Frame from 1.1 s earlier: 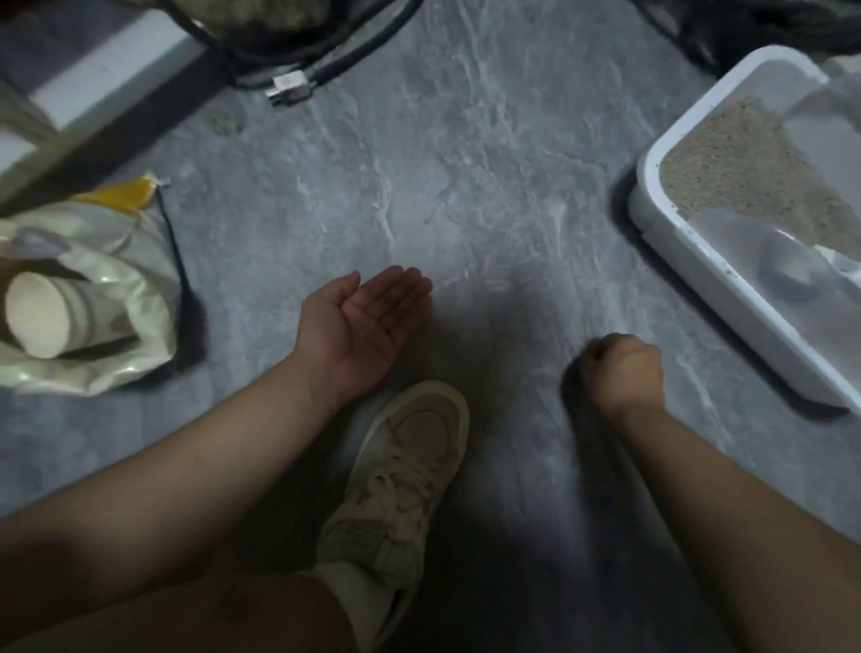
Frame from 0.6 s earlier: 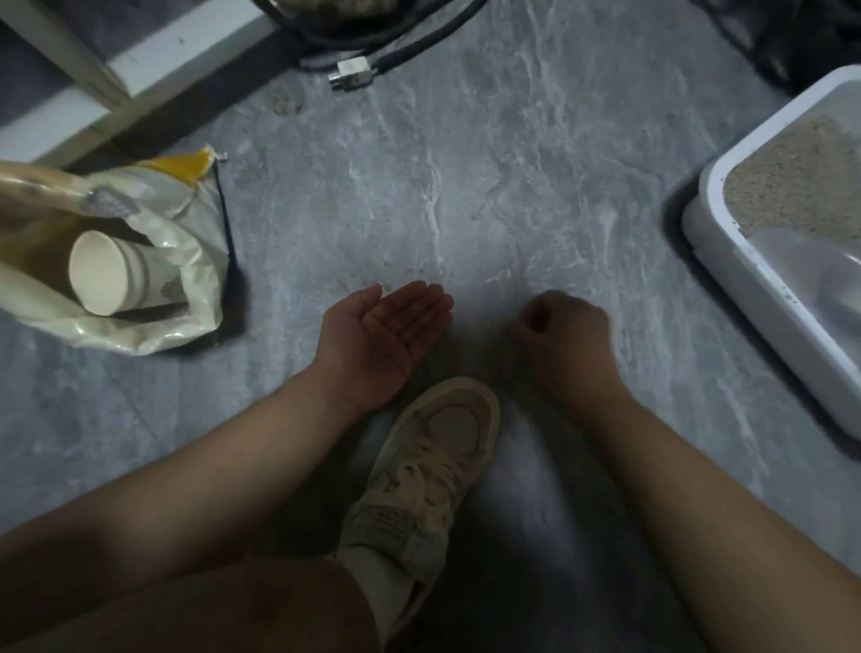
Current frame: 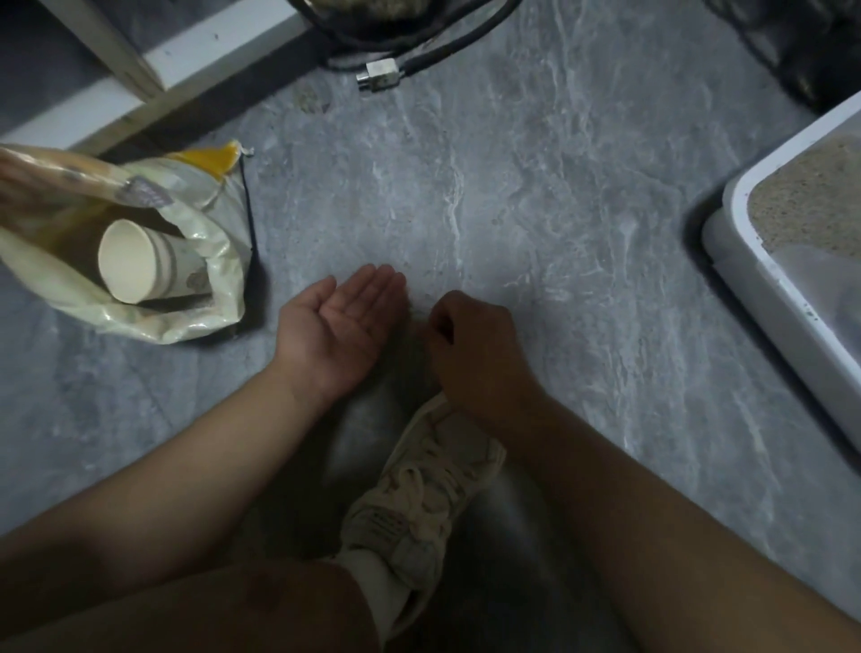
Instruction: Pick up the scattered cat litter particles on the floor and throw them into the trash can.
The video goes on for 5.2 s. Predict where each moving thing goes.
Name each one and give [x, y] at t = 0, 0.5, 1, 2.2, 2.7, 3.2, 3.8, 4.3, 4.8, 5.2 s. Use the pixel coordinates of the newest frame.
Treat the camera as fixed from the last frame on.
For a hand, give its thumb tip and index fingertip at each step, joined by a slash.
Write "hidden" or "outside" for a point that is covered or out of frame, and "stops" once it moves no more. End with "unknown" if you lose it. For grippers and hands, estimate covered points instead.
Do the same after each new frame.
small clump of cat litter granules: hidden [282, 329] [297, 340] [335, 350] [431, 301] [564, 234] hidden hidden hidden hidden
left hand: [341, 284]/[381, 273] [278, 281]/[316, 266] [292, 295]/[333, 283] [340, 303]/[381, 298] [412, 266]/[456, 262] [577, 181]/[650, 181] unknown
right hand: [428, 321]/[433, 333] [406, 341]/[405, 317] [388, 328]/[383, 327] [423, 317]/[434, 315] [429, 288]/[437, 273] [669, 226]/[661, 257] unknown

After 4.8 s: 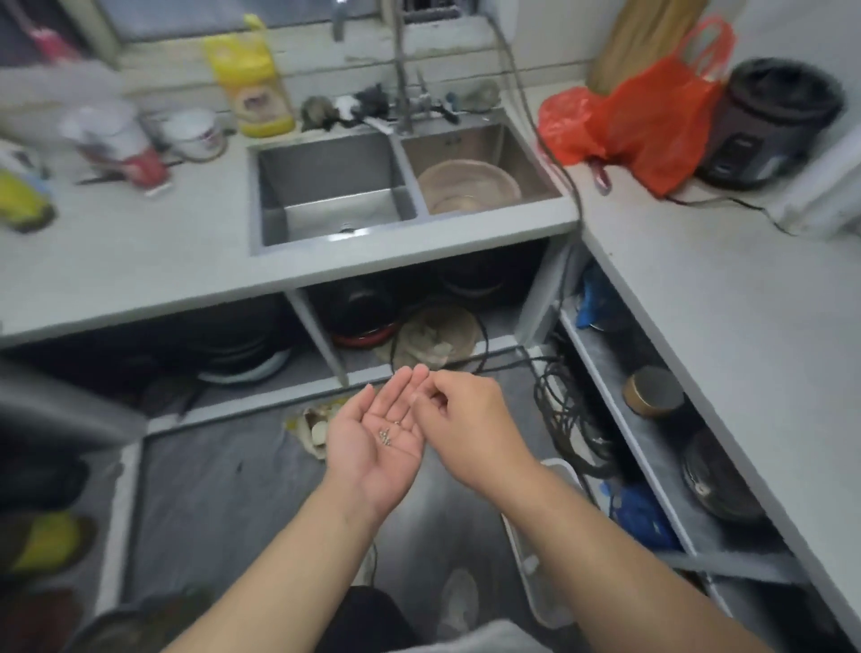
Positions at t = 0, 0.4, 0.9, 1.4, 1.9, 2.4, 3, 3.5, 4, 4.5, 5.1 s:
small clump of cat litter granules: [386, 438] outside outside outside outside outside hidden hidden hidden hidden hidden
left hand: [382, 389]/[417, 375] [90, 604]/[130, 553] outside outside outside outside outside outside outside outside outside
right hand: [422, 396]/[419, 411] [133, 590]/[151, 613] outside outside outside outside outside outside outside outside outside

